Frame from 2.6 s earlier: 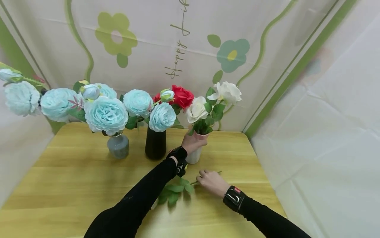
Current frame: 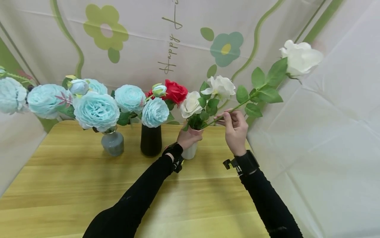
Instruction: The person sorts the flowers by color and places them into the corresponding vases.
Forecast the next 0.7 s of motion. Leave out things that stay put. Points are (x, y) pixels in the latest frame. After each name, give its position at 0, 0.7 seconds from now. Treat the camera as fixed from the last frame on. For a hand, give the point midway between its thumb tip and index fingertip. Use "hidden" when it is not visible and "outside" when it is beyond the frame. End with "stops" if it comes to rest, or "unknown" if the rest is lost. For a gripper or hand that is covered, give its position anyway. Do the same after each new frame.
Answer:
white rose with leafy stem: (268, 85) (230, 87)
right hand: (226, 114) (207, 119)

